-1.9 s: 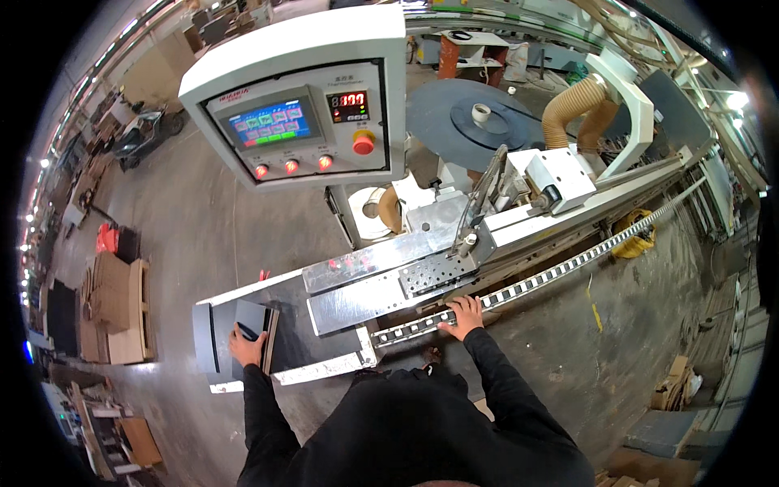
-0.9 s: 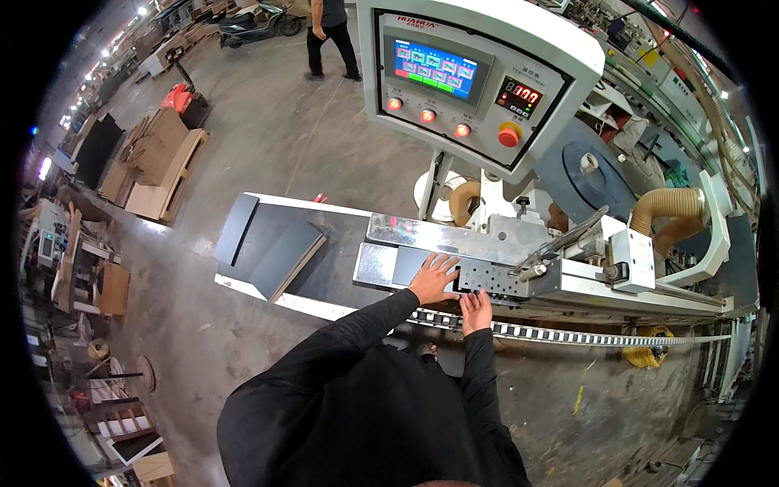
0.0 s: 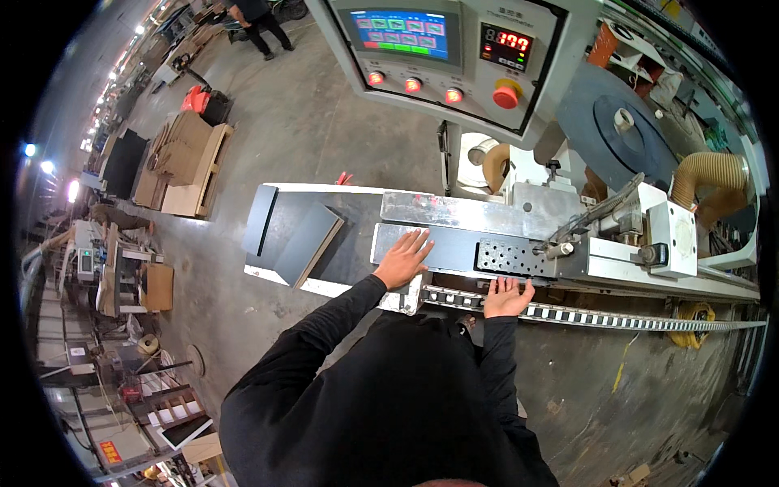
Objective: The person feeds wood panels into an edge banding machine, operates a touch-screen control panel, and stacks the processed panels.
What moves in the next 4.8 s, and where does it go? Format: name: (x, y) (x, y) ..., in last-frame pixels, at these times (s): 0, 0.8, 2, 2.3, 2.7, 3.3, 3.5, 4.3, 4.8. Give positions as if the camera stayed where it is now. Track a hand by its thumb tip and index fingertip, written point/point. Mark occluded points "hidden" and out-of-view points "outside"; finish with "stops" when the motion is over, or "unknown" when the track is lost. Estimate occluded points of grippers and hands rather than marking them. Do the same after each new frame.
dark grey wood panel: (455, 250) (511, 260) hidden hidden hidden hidden hidden hidden hidden
dark grey wood panel: (306, 243) (306, 243) (400, 238) (451, 257) (451, 251) (456, 251) (466, 254) (508, 259) hidden
left hand: (427, 269)/(433, 240) (496, 269)/(497, 247) (378, 266)/(371, 229) (445, 275)/(450, 243) (455, 270)/(456, 242) (426, 266)/(429, 239) (441, 267)/(443, 239) (498, 272)/(498, 244) (329, 251)/(302, 230)
right hand: (532, 281)/(515, 274) (581, 296)/(584, 291) (496, 302)/(515, 291) (515, 293)/(521, 290) (504, 272)/(497, 268) (527, 285)/(506, 274) (542, 288)/(519, 276) (552, 289)/(554, 284) (502, 310)/(523, 294)

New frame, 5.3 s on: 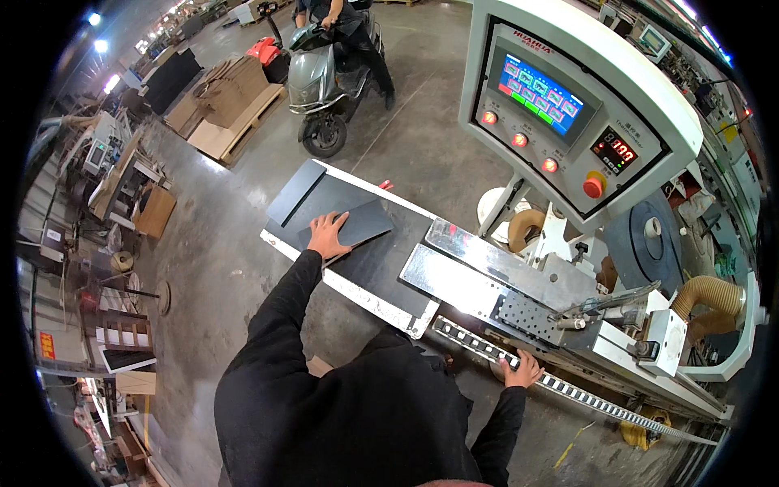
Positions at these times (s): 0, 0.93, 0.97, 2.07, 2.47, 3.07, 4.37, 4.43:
dark grey wood panel: (351, 226) (472, 291) (471, 292) (494, 300) (523, 320) hidden hidden hidden
dark grey wood panel: hidden (340, 238) (340, 238) (340, 238) (340, 238) (340, 238) (467, 293) (468, 296)
left hand: (350, 251)/(348, 216) (482, 317)/(495, 294) (481, 316)/(493, 293) (474, 314)/(484, 292) (508, 331)/(514, 308) (394, 253)/(383, 230) (445, 309)/(469, 287) (453, 311)/(475, 290)
right hand: (498, 360)/(518, 352) (524, 332)/(516, 326) (525, 332)/(516, 327) (553, 362)/(541, 351) (581, 374)/(567, 363) (499, 359)/(520, 353) (505, 351)/(524, 349) (511, 349)/(528, 349)

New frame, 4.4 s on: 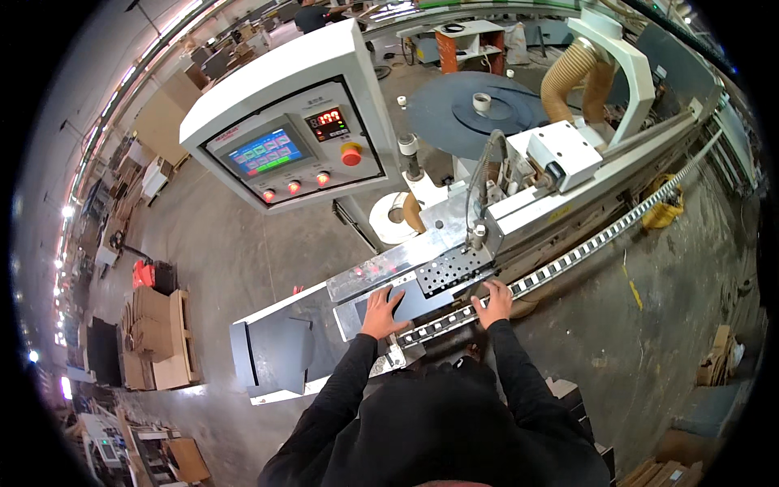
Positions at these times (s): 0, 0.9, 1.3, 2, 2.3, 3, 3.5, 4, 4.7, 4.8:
dark grey wood panel: (404, 302) (397, 295) (414, 288) (452, 276) hidden hidden hidden hidden hidden hidden
dark grey wood panel: (287, 354) (287, 354) (287, 354) (287, 354) (287, 354) (296, 345) (322, 316) (402, 298) (395, 296) (391, 296)
left hand: (406, 322)/(403, 293) (388, 321)/(381, 297) (403, 314)/(390, 293) (452, 289)/(436, 269) (393, 310)/(376, 292) (313, 365)/(283, 352) (330, 347)/(307, 323) (403, 319)/(402, 288) (392, 320)/(383, 296) (385, 321)/(378, 299)
right hand: (475, 298)/(487, 284) (458, 288)/(459, 286) (478, 284)/(473, 280) (531, 254)/(531, 257) (471, 305)/(484, 290) (468, 309)/(481, 294) (468, 309)/(481, 294) (467, 308)/(479, 293) (458, 286)/(462, 285) (459, 288)/(462, 287)

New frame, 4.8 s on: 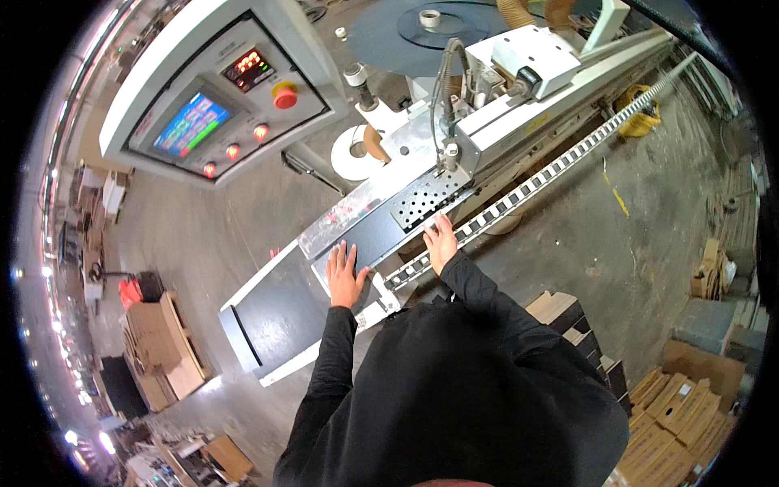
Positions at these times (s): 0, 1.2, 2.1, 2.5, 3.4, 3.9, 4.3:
dark grey wood panel: (366, 241) (427, 203) hidden hidden hidden hidden hidden
left hand: (367, 268)/(354, 246) (430, 220)/(410, 228) (409, 239)/(400, 225) (532, 262)/(533, 251) (658, 287)/(656, 285) (653, 334)/(651, 337) (620, 424)/(616, 422)
right hand: (438, 216)/(440, 214) (506, 180)/(505, 178) (496, 311)/(503, 305) (542, 296)/(545, 294) (586, 358)/(580, 352) (581, 368)/(577, 359) (585, 404)/(573, 392)

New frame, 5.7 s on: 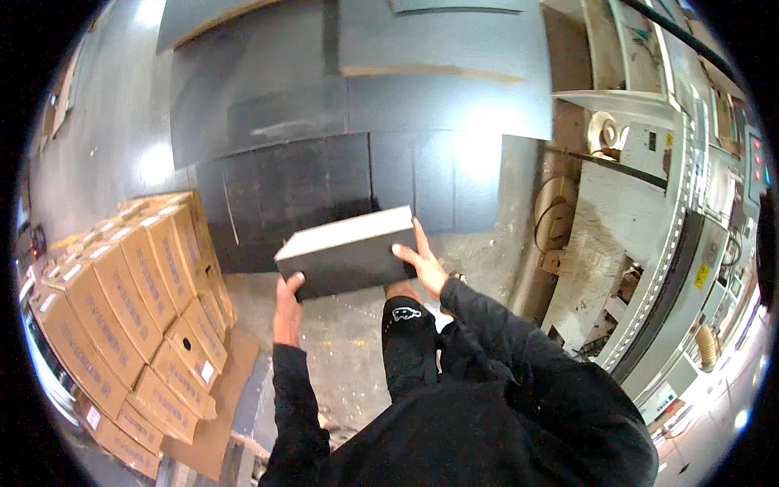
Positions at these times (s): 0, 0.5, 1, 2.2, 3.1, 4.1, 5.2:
stack of dark wood panels: (349, 258) (504, 273) (630, 217) (687, 51) hidden hidden hidden
stack of dark wood panels: (435, 183) (435, 183) hidden hidden hidden (479, 185) (474, 177)
left hand: (299, 276)/(296, 261) (450, 291)/(433, 271) (586, 213)/(577, 210) (671, 46)/(656, 39) (612, 76)/(592, 77) (455, 229)/(449, 216) (468, 211)/(441, 213)
right hand: (396, 248)/(413, 220) (545, 268)/(546, 238) (659, 218)/(643, 201) (693, 62)/(683, 63) unknown

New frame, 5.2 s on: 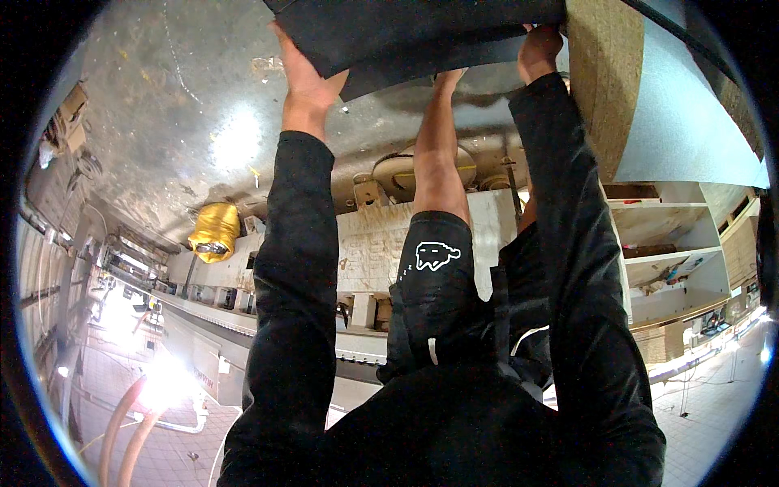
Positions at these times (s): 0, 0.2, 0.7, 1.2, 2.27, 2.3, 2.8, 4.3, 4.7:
stack of dark wood panels: (414, 27) (406, 32) (405, 22) (409, 34) (528, 384) (564, 390) (722, 360) (689, 324) (689, 324)
left hand: (330, 36)/outside (260, 30)/(310, 8) (258, 31)/(310, 11) (258, 44)/(307, 22) (199, 387)/(243, 324) (202, 400)/(254, 342) unknown
right hand: (525, 14)/outside (521, 22)/(531, 2) (526, 19)/(530, 0) (509, 38)/(522, 18) (663, 369)/(700, 296) (671, 371)/(708, 304) (708, 346)/(718, 313) (667, 363)/(671, 353) (652, 399)/(658, 387)

